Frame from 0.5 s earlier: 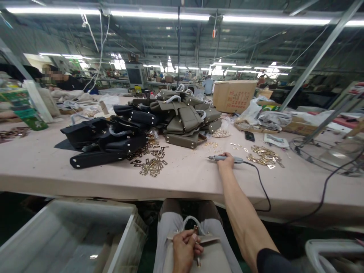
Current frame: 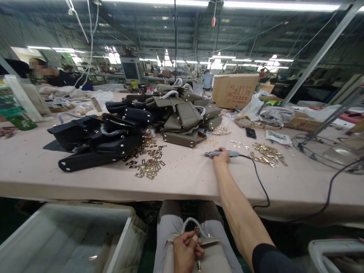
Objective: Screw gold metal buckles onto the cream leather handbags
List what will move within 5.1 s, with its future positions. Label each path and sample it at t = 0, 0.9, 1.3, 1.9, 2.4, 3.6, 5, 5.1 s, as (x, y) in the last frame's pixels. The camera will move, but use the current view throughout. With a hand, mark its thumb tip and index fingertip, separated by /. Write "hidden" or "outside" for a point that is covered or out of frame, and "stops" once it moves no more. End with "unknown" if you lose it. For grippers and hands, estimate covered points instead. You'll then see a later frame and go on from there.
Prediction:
grey electric screwdriver: (222, 154) (224, 154) (224, 154) (233, 211) (227, 220) (213, 223) (233, 162) (230, 159)
cream leather handbag: (203, 257) (203, 258) (202, 260) outside outside outside (205, 268) (206, 267)
left hand: (198, 233)/(197, 234) (198, 233)/(197, 234) (198, 233)/(197, 234) (200, 235)/(198, 235) (201, 238)/(200, 237) (202, 242)/(202, 242) (201, 239)/(199, 239) (201, 238)/(199, 239)
right hand: (221, 148)/(224, 151) (222, 148)/(226, 152) (223, 149)/(227, 152) (227, 197)/(232, 197) (216, 208)/(220, 209) (198, 220)/(201, 222) (229, 155)/(235, 157) (228, 153)/(233, 156)

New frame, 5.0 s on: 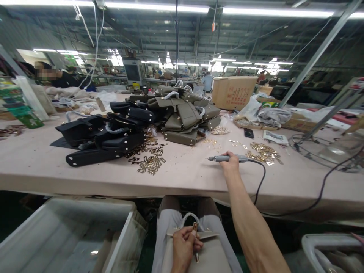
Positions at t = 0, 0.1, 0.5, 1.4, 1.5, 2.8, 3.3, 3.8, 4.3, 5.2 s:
grey electric screwdriver: (229, 159) (227, 157) (221, 154) stops
right hand: (226, 152)/(231, 154) (225, 151)/(230, 153) (220, 149)/(223, 151) (219, 148)/(221, 150) (219, 148)/(221, 150) (220, 149)/(222, 152) (220, 150)/(223, 153) (220, 151)/(224, 154) (219, 151)/(224, 153) (219, 148)/(221, 151)

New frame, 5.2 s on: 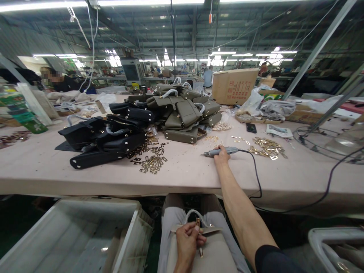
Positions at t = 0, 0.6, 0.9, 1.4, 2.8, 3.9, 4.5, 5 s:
grey electric screwdriver: (222, 152) (222, 152) (222, 153) (223, 153) (224, 207) (215, 218) (205, 214) (200, 219)
cream leather handbag: (205, 251) (205, 253) (206, 254) (205, 256) (204, 255) (203, 256) (202, 258) (202, 259)
gold metal buckle: (198, 221) (198, 222) (198, 222) (197, 222) (199, 220) (198, 220) (197, 226) (198, 229)
left hand: (201, 223)/(199, 225) (201, 224)/(199, 225) (201, 224)/(199, 225) (200, 224)/(197, 225) (200, 225)/(201, 222) (200, 228)/(202, 222) (200, 231)/(202, 228) (199, 231)/(200, 231)
right hand: (220, 144)/(223, 148) (219, 146)/(222, 148) (220, 146)/(223, 148) (220, 146)/(223, 149) (216, 200)/(222, 199) (204, 216)/(208, 214) (193, 217)/(195, 218) (189, 226)/(191, 224)

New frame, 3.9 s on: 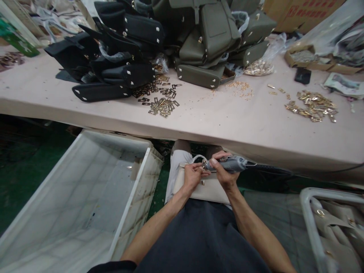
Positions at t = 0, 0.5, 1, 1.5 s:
grey electric screwdriver: (226, 165) (216, 160) (209, 162) (220, 162)
gold metal buckle: (204, 163) (202, 167) (202, 169) (203, 170)
right hand: (214, 161)/(219, 160) (203, 160)/(205, 161) (197, 166)/(199, 165) (207, 160)/(210, 160)

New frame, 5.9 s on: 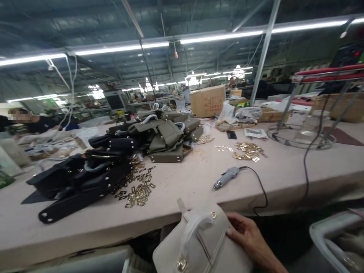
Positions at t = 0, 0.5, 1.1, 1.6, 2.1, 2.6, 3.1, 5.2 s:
cream leather handbag: (199, 244) (204, 260) outside outside outside outside outside hidden

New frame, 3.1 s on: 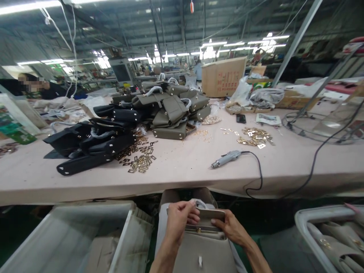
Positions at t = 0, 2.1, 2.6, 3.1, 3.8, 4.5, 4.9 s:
gold metal buckle: hidden (266, 148) (266, 154) (260, 152) (191, 216) (192, 219) (193, 222)
right hand: (212, 221)/(210, 218) (268, 147)/(269, 147) (267, 158)/(267, 157) (260, 152)/(261, 152) (193, 220)/(192, 222) stops

